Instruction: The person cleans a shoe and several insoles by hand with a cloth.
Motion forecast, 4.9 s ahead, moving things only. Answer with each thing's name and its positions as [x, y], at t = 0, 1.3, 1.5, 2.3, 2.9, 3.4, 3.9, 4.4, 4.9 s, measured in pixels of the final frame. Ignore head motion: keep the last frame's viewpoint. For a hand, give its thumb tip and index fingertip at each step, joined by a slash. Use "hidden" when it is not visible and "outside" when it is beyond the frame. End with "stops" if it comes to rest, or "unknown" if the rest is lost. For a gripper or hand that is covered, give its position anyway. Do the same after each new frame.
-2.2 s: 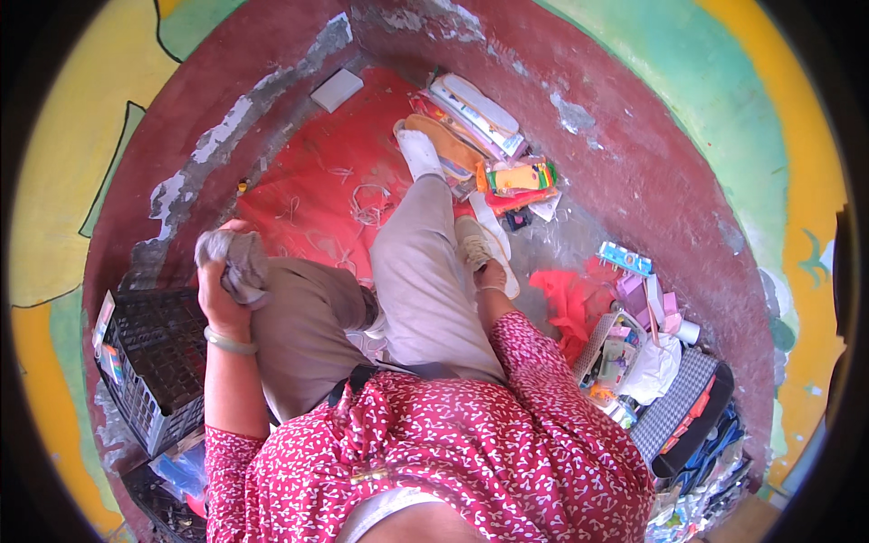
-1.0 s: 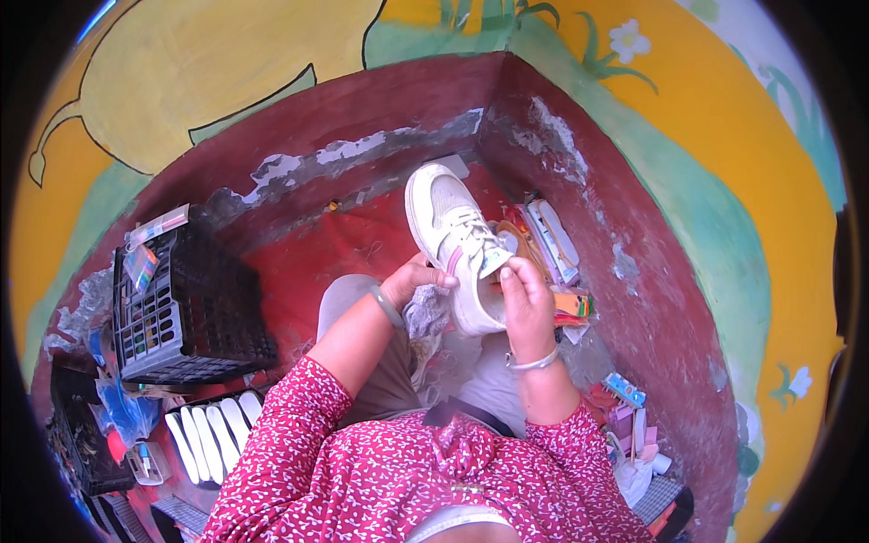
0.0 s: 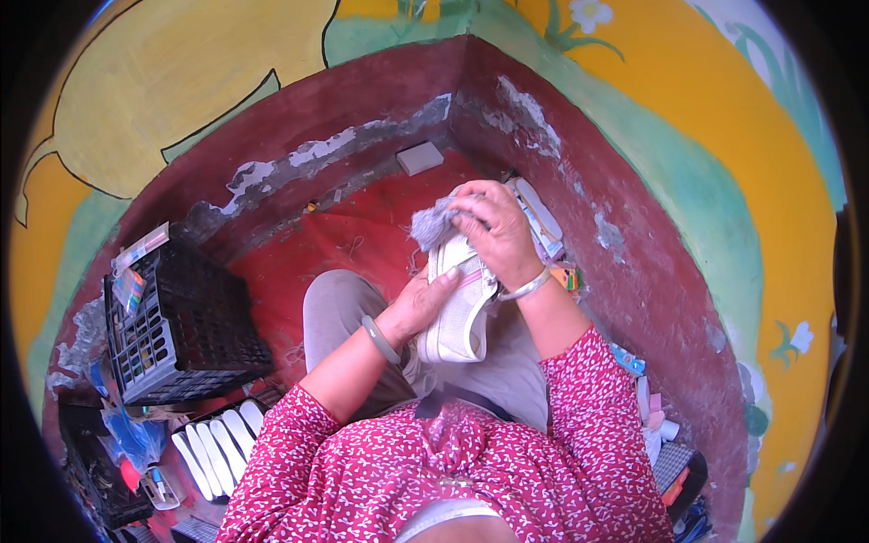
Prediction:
white sneaker with pink stripe: [459, 292] [404, 254] [416, 260] [398, 224] [439, 242] [440, 242] [371, 234] [386, 239] [400, 239]
grey cloth: [437, 223] [463, 214] [459, 203] [466, 348] [484, 353] [482, 356] [513, 367] hidden hidden
left hand: [454, 272]/[469, 265] [366, 235]/[430, 241] [382, 237]/[445, 246] [363, 241]/[418, 212] [414, 251]/[447, 235] [412, 246]/[450, 236] [326, 243]/[375, 209] unknown
right hand: [459, 223]/[456, 207] [465, 242]/[467, 229] [475, 210]/[479, 195] [456, 301]/[449, 282] [458, 297]/[457, 279] [452, 292]/[452, 286] [475, 323]/[461, 304] [441, 344]/[433, 337] [453, 330]/[422, 303]

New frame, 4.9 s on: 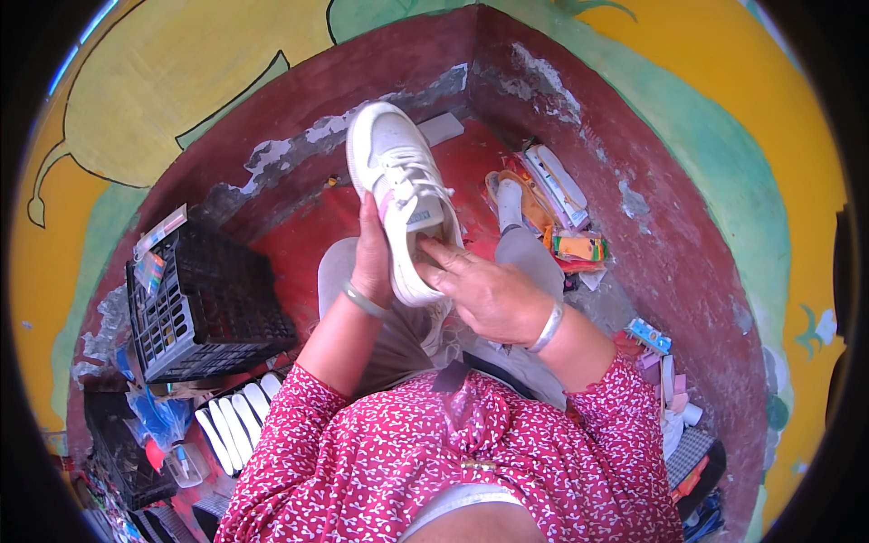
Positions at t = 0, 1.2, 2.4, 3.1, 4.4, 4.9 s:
white sneaker with pink stripe: [405, 201] [451, 248] [460, 217] [474, 161] [491, 195] [498, 197]
left hand: [363, 193]/[421, 184] [419, 204]/[456, 204] [445, 229]/[430, 201] [461, 192]/[444, 160] [473, 231]/[462, 214] [481, 231]/[469, 218]
right hand: [461, 293]/[427, 264] [479, 223]/[487, 222] [474, 243]/[474, 240] [503, 193]/[504, 190] [501, 236]/[508, 234] [497, 244]/[499, 240]

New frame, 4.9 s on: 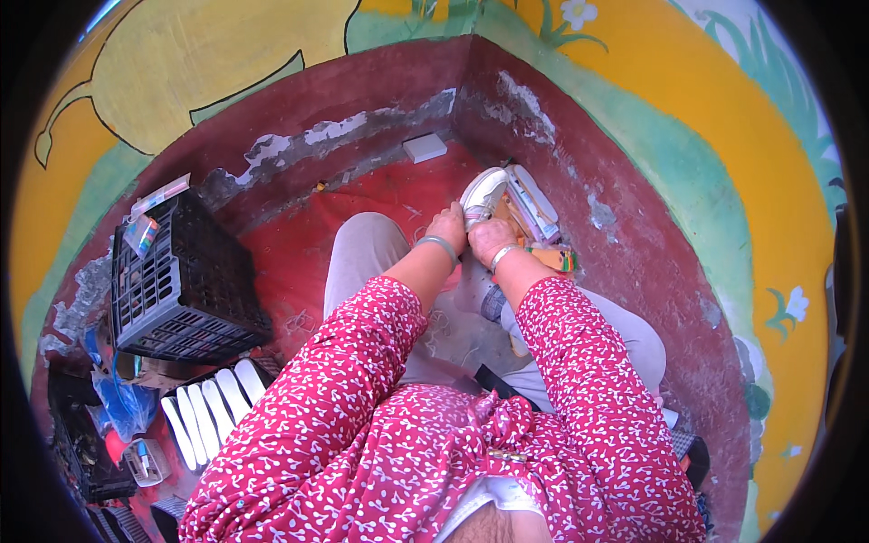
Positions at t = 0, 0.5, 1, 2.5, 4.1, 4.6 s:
white sneaker with pink stripe: [481, 197] [473, 215] [453, 239] [453, 247] [452, 252] [463, 268]
left hand: [464, 227]/[453, 215] [455, 249]/[448, 232] [448, 272]/[434, 257] [446, 295]/[450, 303] [458, 310]/[463, 316] [459, 316]/[460, 325]
right hand: [478, 237]/[479, 236] [488, 254]/[487, 250] [471, 255]/[472, 248] [470, 252]/[470, 247] [466, 265]/[467, 259] [476, 243]/[476, 236]

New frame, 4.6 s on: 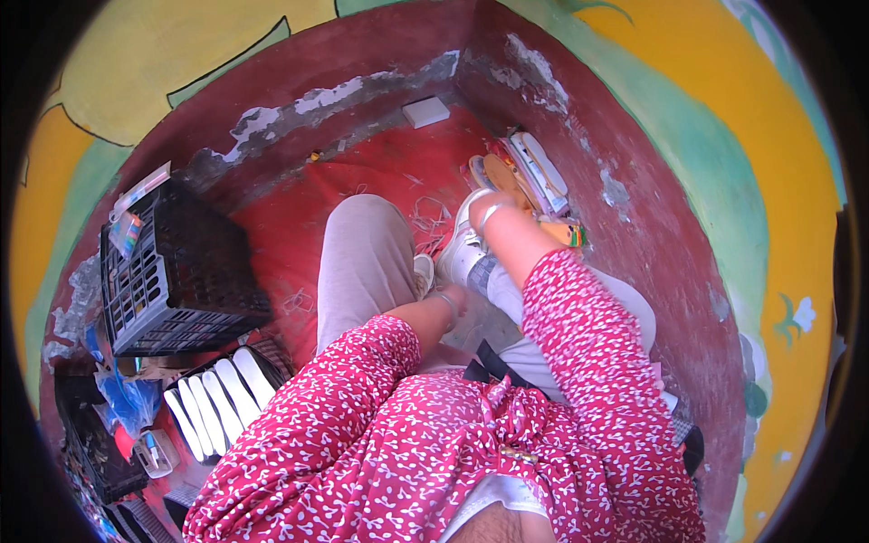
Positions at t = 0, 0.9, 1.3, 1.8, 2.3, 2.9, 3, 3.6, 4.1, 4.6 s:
white sneaker with pink stripe: [464, 242] [487, 220] [482, 223] [482, 224] [487, 226] [496, 230] [499, 219] [493, 223] stops
grey cloth: hidden [561, 237] [541, 268] [520, 238] [520, 232] [513, 227] [489, 241] [494, 213] [494, 238] [475, 228]
left hand: [461, 291]/[462, 300] [468, 255]/[465, 255] [481, 254]/[483, 253] [488, 259]/[488, 256] [485, 275]/[497, 264] [493, 269]/[505, 262] [483, 255]/[496, 251] [343, 193]/[358, 185] [339, 189]/[351, 186] [346, 187]/[356, 184]
right hand: [479, 218]/[478, 210] [558, 216]/[556, 216] [530, 252]/[534, 255] [531, 225]/[528, 226] [532, 226]/[532, 223] [518, 227]/[519, 217] [502, 238]/[502, 223] [488, 224]/[486, 217] [501, 238]/[507, 232] [474, 237]/[473, 239]

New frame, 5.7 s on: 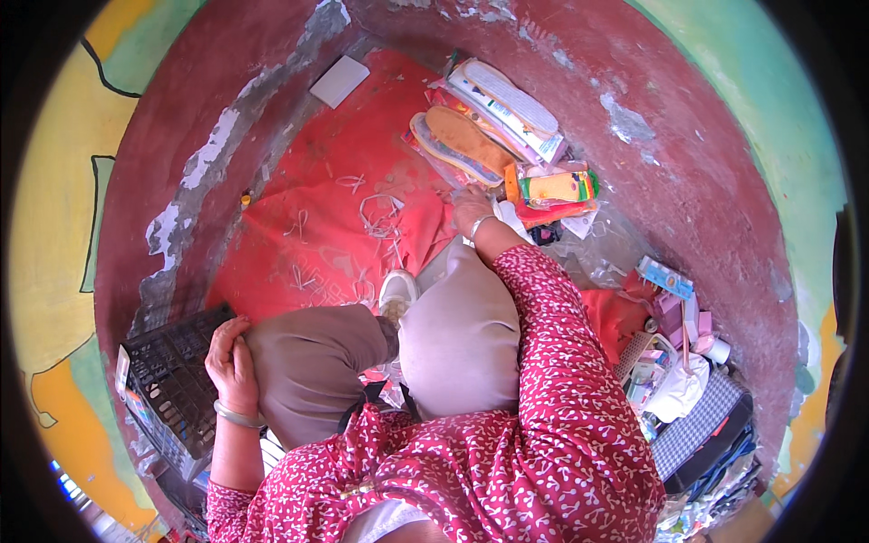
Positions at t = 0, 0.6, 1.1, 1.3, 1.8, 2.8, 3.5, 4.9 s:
grey cloth: hidden hidden hidden hidden hidden hidden [365, 398] [572, 211]
white and tan insole: hidden [515, 259] [516, 269] [516, 270] [514, 271] [242, 378] [289, 379] [402, 328]
right hand: [460, 211]/[457, 208] [520, 274]/[520, 272] [537, 300]/[550, 291] [543, 298]/[549, 289] [540, 293]/[543, 289] [362, 432]/[356, 421] [318, 369]/[336, 360] [613, 189]/[589, 180]

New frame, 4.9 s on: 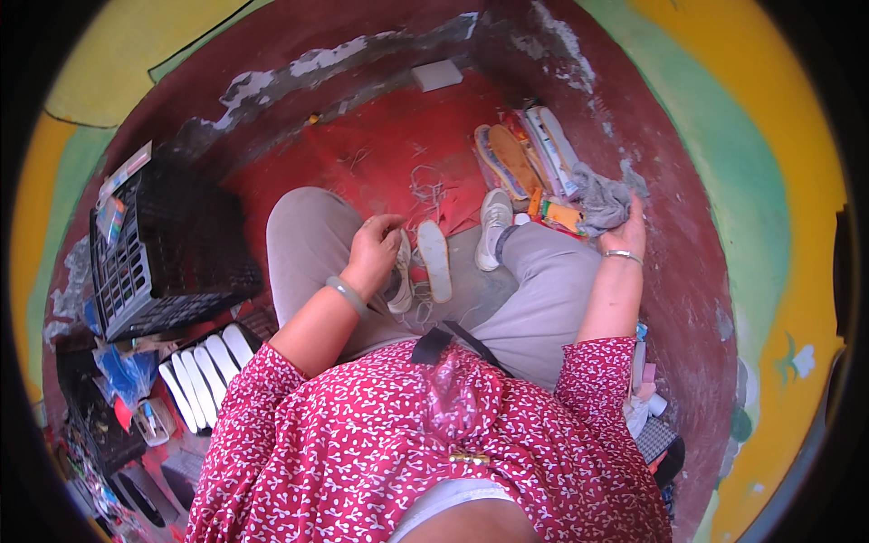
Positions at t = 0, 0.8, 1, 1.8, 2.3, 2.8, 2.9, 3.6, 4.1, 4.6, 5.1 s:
white sneaker with pink stripe: [494, 225] [494, 225] [494, 225] [494, 225] [494, 225] [455, 201] [452, 197] [430, 213] [463, 228] [433, 425] [433, 425]
grey cloth: [602, 198] [624, 312] [614, 299] [626, 281] [635, 220] [604, 243] [595, 253] [597, 261] [609, 271] [556, 233] [573, 264]
left hand: [396, 231]/[399, 221] [404, 236]/[413, 231] [395, 233]/[406, 227] [377, 207]/[386, 198] [399, 211]/[410, 201] [434, 227]/[445, 238] [423, 214]/[442, 221] [423, 211]/[436, 217] [445, 212]/[452, 227] [461, 182]/[459, 180] [306, 140]/[319, 135]
right hand: [628, 190]/[616, 183] [648, 314]/[643, 307] [637, 300]/[634, 290] [646, 259]/[643, 253] [657, 190]/[649, 186] [621, 209]/[602, 205] [613, 228]/[592, 224] [612, 236]/[596, 233] [617, 240]/[605, 238] [559, 227]/[560, 222] [577, 256]/[578, 255]

